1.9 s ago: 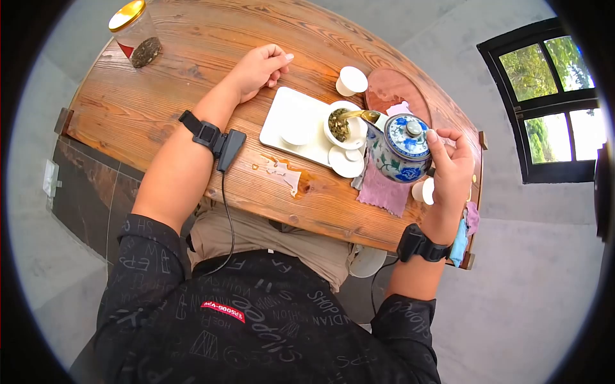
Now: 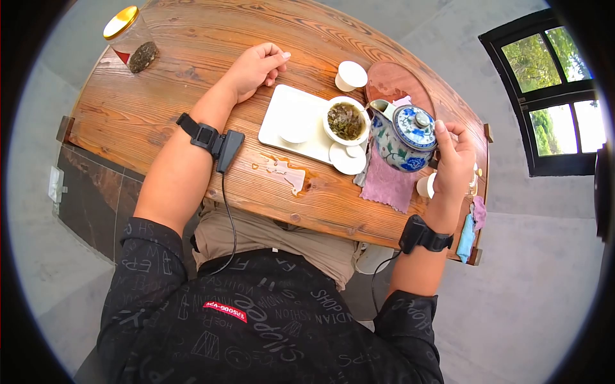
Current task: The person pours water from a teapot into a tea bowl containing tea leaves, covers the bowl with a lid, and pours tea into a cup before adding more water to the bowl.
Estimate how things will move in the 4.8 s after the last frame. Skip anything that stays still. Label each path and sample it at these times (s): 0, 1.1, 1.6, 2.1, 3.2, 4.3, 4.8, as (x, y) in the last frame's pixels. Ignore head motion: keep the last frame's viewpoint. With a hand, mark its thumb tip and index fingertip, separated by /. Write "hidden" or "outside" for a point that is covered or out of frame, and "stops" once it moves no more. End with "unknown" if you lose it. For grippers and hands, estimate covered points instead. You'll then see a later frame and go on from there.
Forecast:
blue and white floral teapot: (405, 139) (415, 108) (415, 109) (415, 104) stops
white porcelain lid: (348, 157) (348, 157) (348, 157) (348, 157) (351, 164) (351, 120) (363, 111)
right hand: (440, 121)/(443, 126) (444, 118)/(441, 122) (441, 118)/(439, 124) (369, 158)/(389, 153) (359, 163)/(373, 162) (363, 127)/(366, 111) (371, 117)/(377, 100)

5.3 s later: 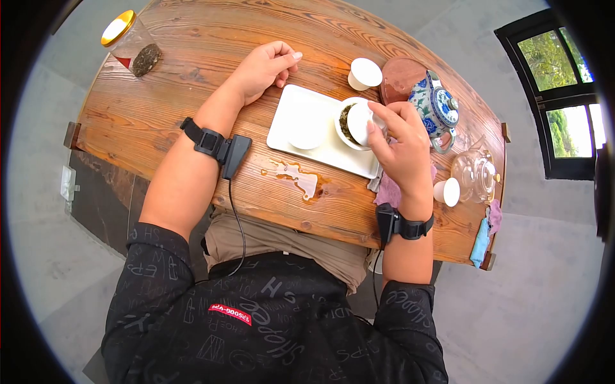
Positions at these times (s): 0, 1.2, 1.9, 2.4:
right hand: (373, 125)/(375, 106) (371, 126)/(373, 110) (363, 123)/(371, 115) (363, 124)/(370, 117)

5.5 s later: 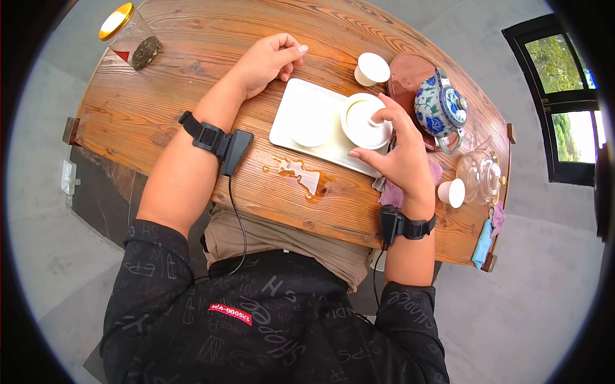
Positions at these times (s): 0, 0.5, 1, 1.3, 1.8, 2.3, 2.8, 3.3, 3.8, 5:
white porcelain tea bowl: (365, 122) (365, 123) (363, 126) (352, 130) (323, 131) (316, 128) (313, 122) (322, 119) (323, 117) (382, 78)
white porcelain lid: (367, 122) (368, 122) (371, 125) (364, 129) (343, 128) (339, 124) (338, 116) (345, 115) (352, 110) (391, 70)
right hand: (357, 152)/(379, 119) (356, 146)/(376, 120) (362, 149)/(381, 121) (358, 154)/(373, 124) (352, 152)/(350, 118) (351, 149)/(341, 117) (352, 144)/(339, 111) (350, 144)/(346, 108) (338, 141)/(364, 99) (377, 76)/(396, 57)

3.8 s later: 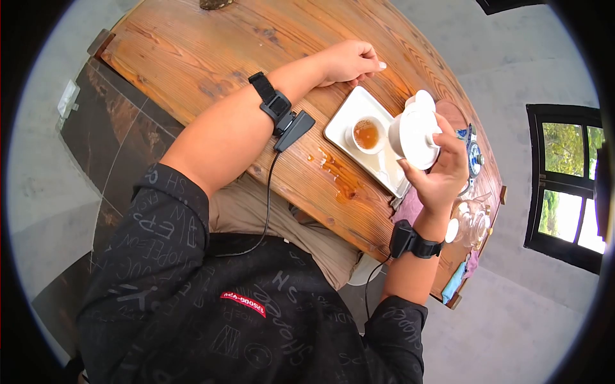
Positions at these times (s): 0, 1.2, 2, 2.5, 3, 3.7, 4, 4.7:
white porcelain tea bowl: (406, 137) (442, 122) (443, 110) (446, 104) (456, 99) (461, 95) (460, 95) (446, 98)
white porcelain lid: (420, 139) (447, 117) (445, 110) (447, 107) (459, 101) (464, 97) (463, 97) (448, 99)
right hand: (398, 158)/(433, 135) (437, 117)/(453, 107) (445, 119)/(447, 98) (448, 117)/(444, 97) (455, 113)/(458, 93) (462, 108)/(463, 90) (462, 106)/(461, 90) (450, 114)/(441, 92)

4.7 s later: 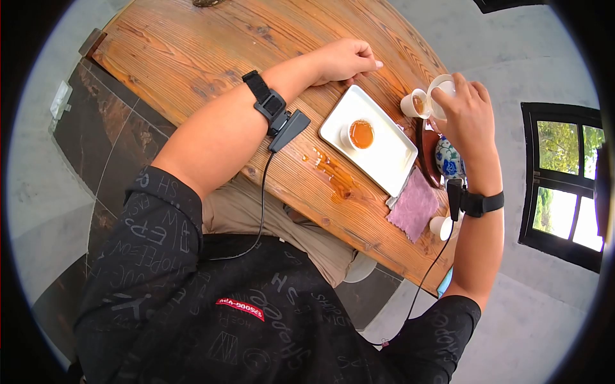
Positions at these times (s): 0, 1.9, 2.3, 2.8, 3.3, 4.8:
white porcelain tea bowl: (443, 98) (443, 100) (456, 96) (438, 100) (450, 119) (399, 149)
white porcelain lid: (445, 99) (445, 101) (459, 97) (440, 101) (454, 117) (403, 150)
right hand: (446, 113)/(438, 92) (446, 115)/(438, 95) (455, 108)/(454, 90) (442, 112)/(434, 94) (441, 129)/(456, 116) (400, 164)/(418, 155)

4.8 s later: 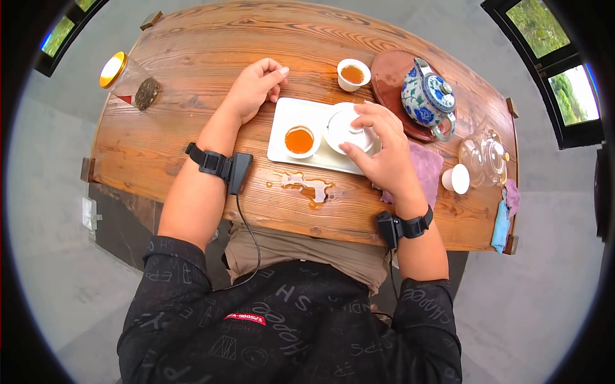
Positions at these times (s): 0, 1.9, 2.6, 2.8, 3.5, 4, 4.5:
blue and white floral teapot: (428, 97) (428, 97) (428, 97) (428, 97) (437, 102) (418, 132) (413, 136)
white porcelain lid: (350, 130) (376, 126) stops
right hand: (346, 146)/(358, 127) (380, 134)/(385, 116) (457, 109)/(464, 108) (452, 107)/(454, 110) (467, 110)/(470, 114) (451, 125)/(464, 113) (431, 126)/(450, 111)

